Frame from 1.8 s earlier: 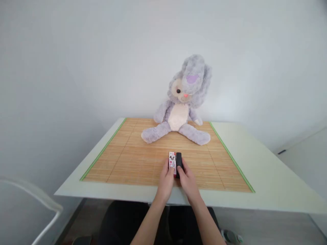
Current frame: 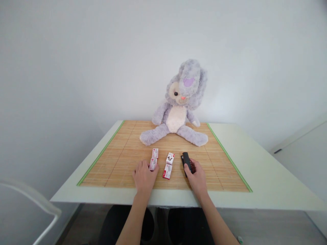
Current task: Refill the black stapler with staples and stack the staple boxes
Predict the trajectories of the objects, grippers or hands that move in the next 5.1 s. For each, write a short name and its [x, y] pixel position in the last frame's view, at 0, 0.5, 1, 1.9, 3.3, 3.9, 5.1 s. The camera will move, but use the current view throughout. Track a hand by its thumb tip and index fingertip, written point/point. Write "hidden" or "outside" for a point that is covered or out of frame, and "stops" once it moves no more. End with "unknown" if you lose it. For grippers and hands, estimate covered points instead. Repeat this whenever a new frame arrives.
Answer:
black stapler: [186, 163] [187, 162] [187, 163] [172, 166] [179, 166] stops
red and white staple box: [168, 171] [171, 174] [175, 177] [175, 179] [175, 178] [177, 178] [167, 178]
left hand: [155, 165]/[150, 166] [174, 168]/[175, 160] [174, 182]/[177, 170] [172, 184]/[170, 170] [171, 184]/[171, 174] [165, 185]/[165, 175] [167, 184]/[166, 175]
right hand: [187, 164]/[189, 159] [187, 164]/[188, 159] [187, 166]/[188, 160] [170, 164]/[169, 160] [183, 177]/[186, 180] [185, 183]/[182, 172] [171, 174]/[170, 175]

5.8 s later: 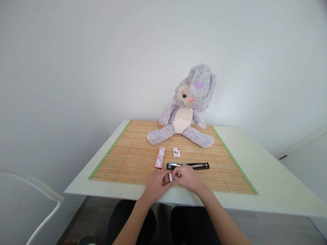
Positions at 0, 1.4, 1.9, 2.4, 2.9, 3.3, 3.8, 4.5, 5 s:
black stapler: [186, 165] [186, 165] [186, 166] [181, 166] [175, 164] [174, 164] [186, 163] stops
red and white staple box: [172, 178] [175, 177] [175, 176] [175, 176] [175, 176] [174, 177] [168, 168] [165, 164] [164, 164]
left hand: [173, 182]/[173, 176] [173, 182]/[173, 174] [175, 183]/[173, 168] [174, 182]/[173, 168] [174, 181]/[173, 168] [174, 183]/[175, 176] [169, 171]/[166, 165] [167, 165]/[162, 154] [166, 165]/[162, 155]
right hand: [176, 177]/[174, 178] [179, 182]/[176, 176] [204, 167]/[207, 158] [190, 162]/[194, 163] [174, 166]/[179, 164] [176, 166]/[176, 163] [187, 164]/[188, 162] stops

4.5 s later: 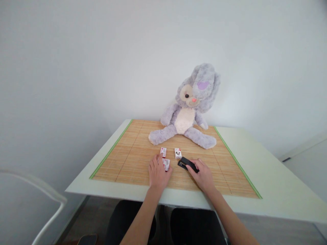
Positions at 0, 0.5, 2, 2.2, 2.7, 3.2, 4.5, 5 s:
black stapler: [188, 165] [188, 165] [188, 165] [188, 165] [188, 166] [189, 164] [146, 162] [146, 161]
red and white staple box: [167, 165] [165, 164] [144, 166] [144, 166] [144, 166] [144, 166] [140, 165] [139, 165]
pair of red and white staple boxes: [162, 154] [162, 153] [147, 157] [147, 157] [147, 157] [144, 155] [140, 152] [138, 152]
white staple box with black picture: [178, 153] [178, 153] [178, 150] [171, 150] [150, 153] [145, 154] [142, 154] [141, 154]
left hand: [168, 166]/[163, 154] [167, 165]/[164, 155] [180, 160]/[185, 154] [173, 157]/[177, 153] [147, 159]/[153, 155] [139, 158]/[140, 152] [135, 158]/[134, 154] [134, 159]/[133, 155]
right hand: [189, 166]/[189, 163] [189, 166]/[189, 163] [189, 167]/[189, 162] [189, 166]/[189, 162] [189, 166]/[189, 162] [190, 165]/[192, 164] [145, 175]/[148, 163] [144, 175]/[148, 163]

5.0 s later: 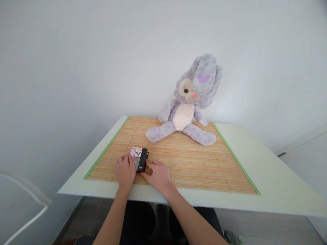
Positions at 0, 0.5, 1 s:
pair of red and white staple boxes: [133, 152] [133, 153] [141, 157]
left hand: [130, 157]/[130, 153] [131, 157]/[130, 153] [142, 162]/[142, 155]
right hand: [141, 174]/[146, 161] [141, 174]/[146, 161] [160, 167]/[163, 154]

